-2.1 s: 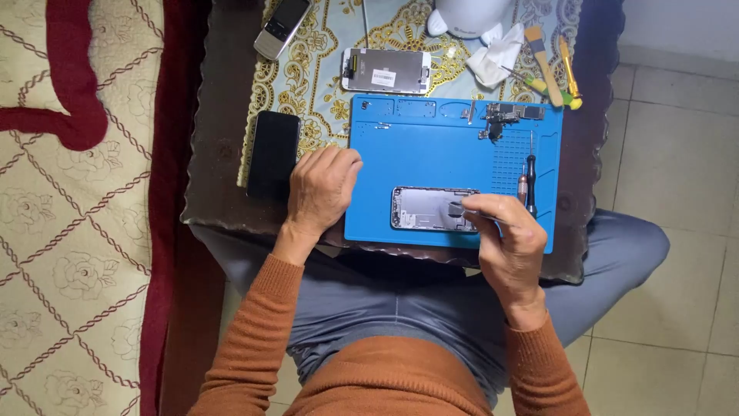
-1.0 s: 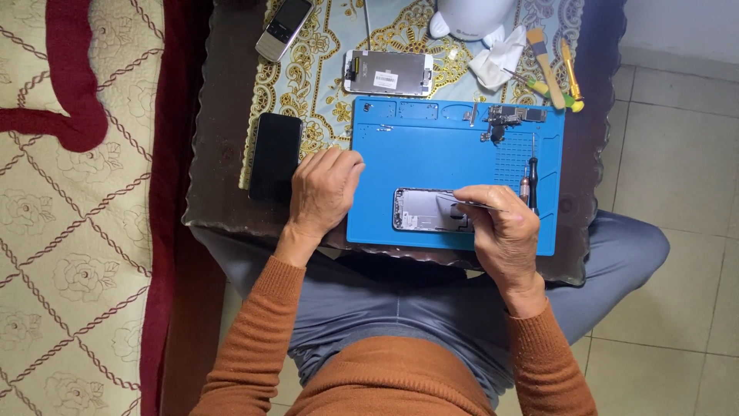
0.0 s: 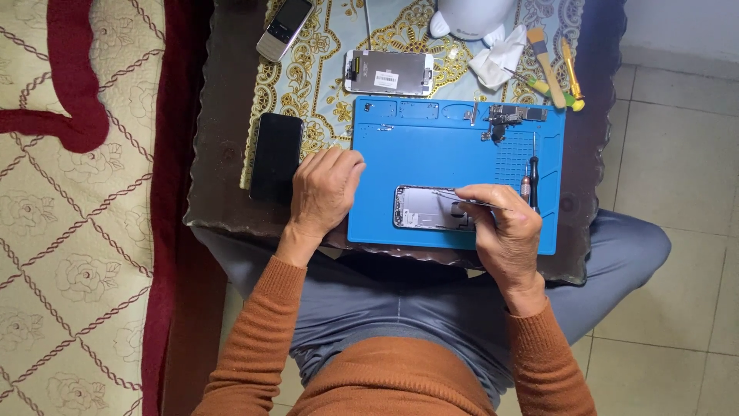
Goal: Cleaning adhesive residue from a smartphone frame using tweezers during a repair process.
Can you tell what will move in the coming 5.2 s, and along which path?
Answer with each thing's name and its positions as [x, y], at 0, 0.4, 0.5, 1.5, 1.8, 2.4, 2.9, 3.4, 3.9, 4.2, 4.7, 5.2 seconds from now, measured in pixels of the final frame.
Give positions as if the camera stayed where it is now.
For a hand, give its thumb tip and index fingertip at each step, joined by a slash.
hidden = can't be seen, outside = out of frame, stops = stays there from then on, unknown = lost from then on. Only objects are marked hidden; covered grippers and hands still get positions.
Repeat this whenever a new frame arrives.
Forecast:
metal tweezers: [473, 202] [470, 204] [471, 207] [461, 220] [485, 230] [568, 244] [573, 220] [572, 220] [568, 220] stops
left hand: [363, 161]/[358, 166] [364, 163]/[359, 167] [365, 164]/[359, 168] [416, 199]/[413, 201] [387, 142]/[385, 148] [384, 151]/[384, 151] [398, 188]/[397, 185] stops
right hand: [465, 198]/[458, 193] [465, 201]/[458, 198] [464, 202]/[457, 199] [450, 215]/[443, 211] [467, 224]/[463, 218] [540, 223]/[549, 220] [571, 219]/[571, 204] stops

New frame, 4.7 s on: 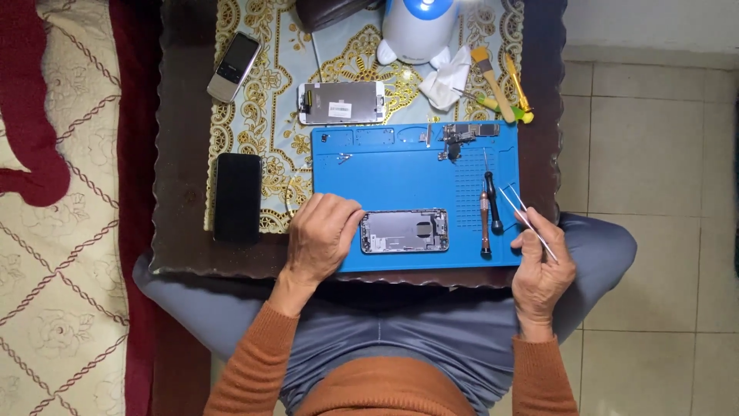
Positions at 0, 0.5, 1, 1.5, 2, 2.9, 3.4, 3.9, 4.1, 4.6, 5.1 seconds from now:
metal tweezers: [530, 226] [530, 228] [531, 232] [498, 230] [482, 211] [469, 215] stops
left hand: [363, 209]/[359, 210] [364, 210]/[360, 210] [364, 210]/[360, 210] [364, 210]/[359, 210] [364, 210]/[360, 210] [365, 212]/[361, 210] [361, 212]/[358, 210] [362, 214]/[359, 211] [369, 223]/[363, 210] [389, 256]/[380, 212] [389, 247]/[382, 210]
right hand: [531, 228]/[531, 211] [531, 230]/[529, 213] [532, 235]/[531, 222] [499, 243]/[495, 225] [486, 232]/[477, 215] [490, 241]/[493, 226] [509, 247]/[509, 241] [494, 247]/[508, 248] [492, 247]/[507, 252] [488, 246]/[501, 254] [479, 243]/[496, 249]

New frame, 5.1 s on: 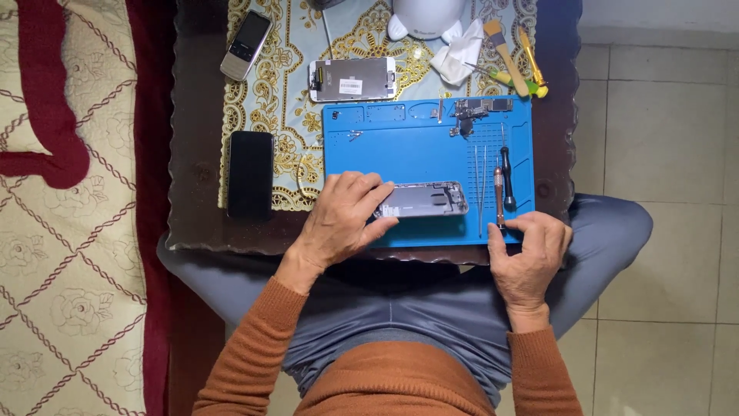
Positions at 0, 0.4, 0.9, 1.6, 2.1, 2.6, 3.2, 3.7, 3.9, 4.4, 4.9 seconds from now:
copper-colored precision screwdriver: [499, 193] [499, 193] [499, 191] [504, 195] [493, 203] [461, 201] [460, 199] [460, 200] [459, 199] [455, 196] [452, 192]
right hand: [490, 220]/[508, 226] [491, 219]/[508, 227] [494, 219]/[508, 227] [518, 220]/[525, 214] [522, 224]/[529, 218] [478, 216]/[479, 210] [475, 217]/[476, 212] [475, 217]/[476, 212] [476, 216]/[476, 210] [468, 207]/[469, 206] [466, 206]/[464, 203]

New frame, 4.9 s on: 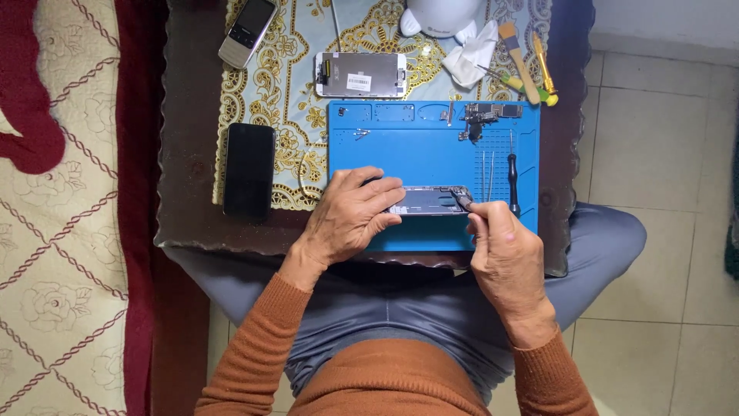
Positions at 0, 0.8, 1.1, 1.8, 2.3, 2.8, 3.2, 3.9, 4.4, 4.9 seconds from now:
right hand: [474, 216]/[470, 213] [479, 215]/[482, 203] [481, 215]/[482, 201] [483, 214]/[483, 197] stops

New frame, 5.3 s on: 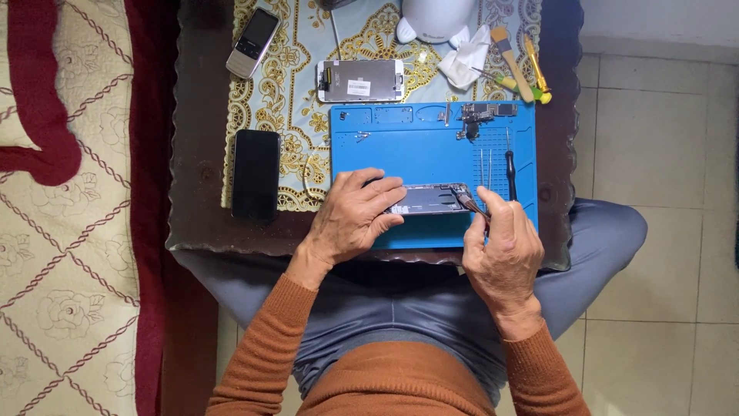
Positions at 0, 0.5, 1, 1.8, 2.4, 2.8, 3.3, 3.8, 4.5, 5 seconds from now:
copper-colored precision screwdriver: [472, 206] [472, 205] [472, 205] [471, 205] [459, 177] [446, 156] [448, 159] [443, 156] [521, 186] [607, 219]
left hand: [403, 221]/[407, 193] [405, 222]/[407, 193] [404, 222]/[406, 193] [404, 222]/[406, 194] [407, 229]/[405, 193] [404, 170]/[404, 145] [418, 157]/[423, 135] [411, 154]/[411, 139] [405, 171]/[410, 144] [407, 235]/[397, 184]
right hand: [482, 216]/[481, 190] [481, 214]/[478, 190] [479, 214]/[480, 190] [485, 214]/[483, 189] [475, 190]/[467, 171] [460, 170]/[448, 155] [461, 178]/[451, 162] [456, 169]/[445, 155] [537, 207]/[528, 194] [617, 236]/[614, 225]

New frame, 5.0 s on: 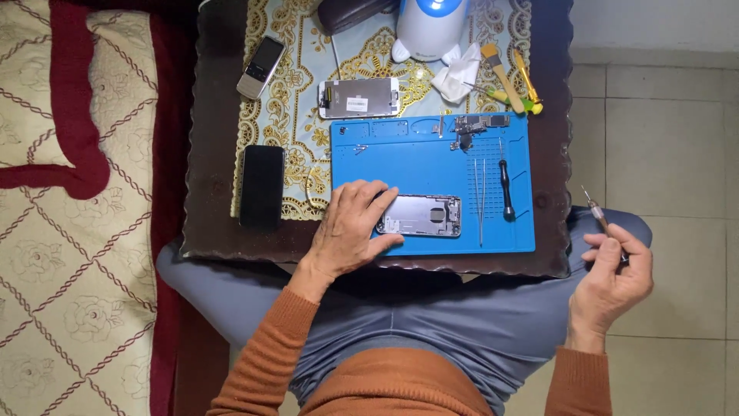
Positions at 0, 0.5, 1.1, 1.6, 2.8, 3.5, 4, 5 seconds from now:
silver smartphone frame: [418, 215] [420, 212] [423, 203] stops
copper-colored precision screwdriver: [603, 222] [592, 215] [572, 212] [449, 207] [446, 208] stops
left hand: [404, 238]/[393, 191] [404, 236]/[397, 186] [402, 225]/[400, 189] [409, 224]/[402, 189] stops
right hand: [613, 239]/[610, 228] [605, 230]/[603, 222] [586, 234]/[586, 223] [452, 219]/[451, 209] [453, 219]/[450, 210] [454, 220]/[452, 211] [447, 219]/[449, 211] [450, 214]/[445, 200]

